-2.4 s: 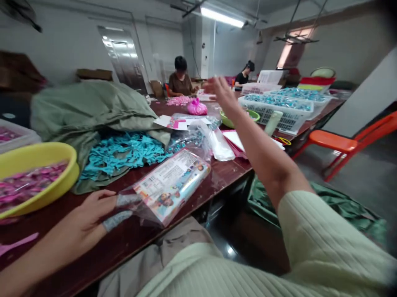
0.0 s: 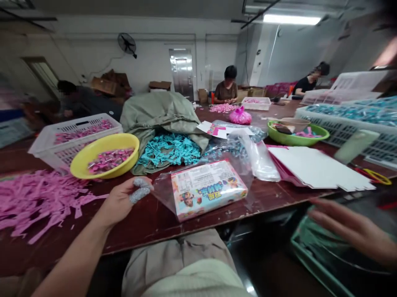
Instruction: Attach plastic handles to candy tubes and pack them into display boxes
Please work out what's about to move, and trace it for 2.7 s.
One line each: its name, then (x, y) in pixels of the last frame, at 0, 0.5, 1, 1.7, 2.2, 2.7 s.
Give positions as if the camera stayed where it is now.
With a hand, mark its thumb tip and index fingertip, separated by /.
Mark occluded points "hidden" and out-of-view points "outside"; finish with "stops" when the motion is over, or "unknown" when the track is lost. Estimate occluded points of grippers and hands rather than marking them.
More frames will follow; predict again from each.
filled candy display box: (208, 189) (208, 189) (210, 186) (208, 191) (198, 180) (181, 172)
clear plastic bag: (202, 189) (202, 188) (207, 187) (208, 191) (198, 180) (182, 173)
left hand: (149, 189)/(148, 187) (147, 179)/(148, 171) (160, 174)/(159, 177) (190, 175)/(196, 159) (163, 173)/(171, 168) (168, 150)/(166, 142)
right hand: (313, 217)/(311, 198) (254, 165)/(256, 168) (248, 163)/(251, 170) (221, 174)/(218, 161) unknown

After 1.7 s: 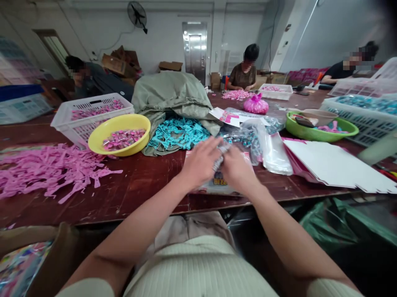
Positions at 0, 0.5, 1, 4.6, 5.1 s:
filled candy display box: (217, 175) (207, 165) (191, 156) hidden hidden
clear plastic bag: (217, 175) (207, 165) (192, 157) hidden hidden
empty folding display box: (228, 117) (228, 117) (228, 117) (194, 151) (185, 159)
left hand: (201, 159)/(207, 143) (173, 155)/(181, 151) (179, 133)/(177, 125) (177, 126)/(176, 128) unknown

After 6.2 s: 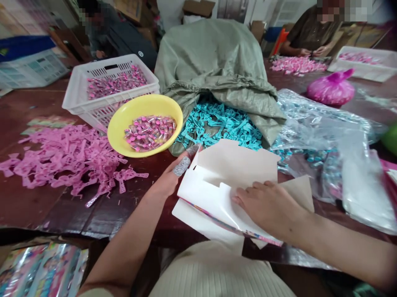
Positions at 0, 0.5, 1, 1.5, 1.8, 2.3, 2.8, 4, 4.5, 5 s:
empty folding display box: (230, 191) (234, 195) (234, 185) (228, 192) (229, 192) (234, 197) (239, 206) (358, 221) (274, 127) (237, 179)
left hand: (191, 158)/(201, 150) (193, 169)/(189, 150) (195, 174)/(199, 157) (190, 171)/(194, 151) (195, 173)/(197, 152) (176, 188)/(172, 181) (222, 203)/(218, 197) (350, 188)/(303, 150) (299, 194)/(300, 183) (217, 189)/(221, 184)
right hand: (242, 200)/(242, 204) (247, 194)/(253, 198) (299, 165)/(305, 137) (257, 181)/(259, 155) (258, 179)/(259, 157) (239, 178)/(245, 176) (245, 189)/(252, 183) (301, 208)/(322, 163) unknown

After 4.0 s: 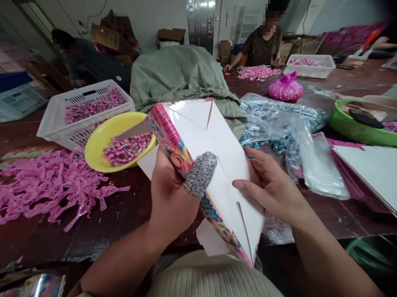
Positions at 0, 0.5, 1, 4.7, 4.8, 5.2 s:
empty folding display box: (208, 173) (196, 125) (206, 176) (202, 134) stops
pink cardboard insert: hidden hidden hidden (288, 152) (276, 159) (212, 183)
left hand: (211, 156)/(194, 137) (236, 175)/(237, 167) (194, 189)/(198, 185) (263, 182)/(261, 162) (245, 185)/(248, 169) (194, 191)/(198, 186)

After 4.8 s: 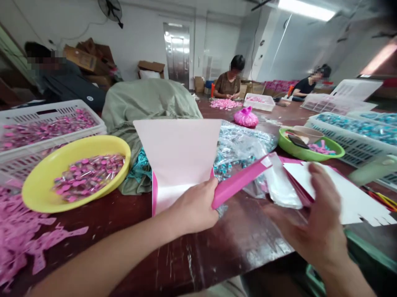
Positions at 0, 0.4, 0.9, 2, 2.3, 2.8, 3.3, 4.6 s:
pink cardboard insert: (241, 181) (188, 211) (200, 206) (175, 227) (174, 229) (175, 228) (177, 228) (184, 229)
left hand: (218, 209)/(221, 193) (170, 223)/(175, 216) (114, 199)/(112, 205) (162, 191)/(166, 179) (161, 191)/(164, 188) (175, 195)/(181, 202) (174, 188)/(179, 195) (182, 201)/(185, 206)

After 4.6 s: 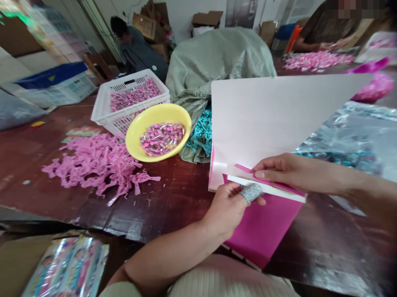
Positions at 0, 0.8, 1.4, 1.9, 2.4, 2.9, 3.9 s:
pink cardboard insert: (264, 219) (225, 179) (244, 222) (248, 223) (256, 225) (255, 220) (256, 219)
left hand: (265, 188)/(264, 193) (176, 176)/(169, 169) (228, 179)/(227, 172) (229, 187)/(228, 174) (252, 179)/(258, 202) (253, 176)/(258, 200) (244, 200)/(252, 213)
right hand: (256, 178)/(253, 185) (288, 199)/(274, 179) (261, 185)/(253, 176) (258, 176)/(252, 176) (251, 176)/(264, 185) (256, 176)/(250, 181) (250, 190)/(244, 190)

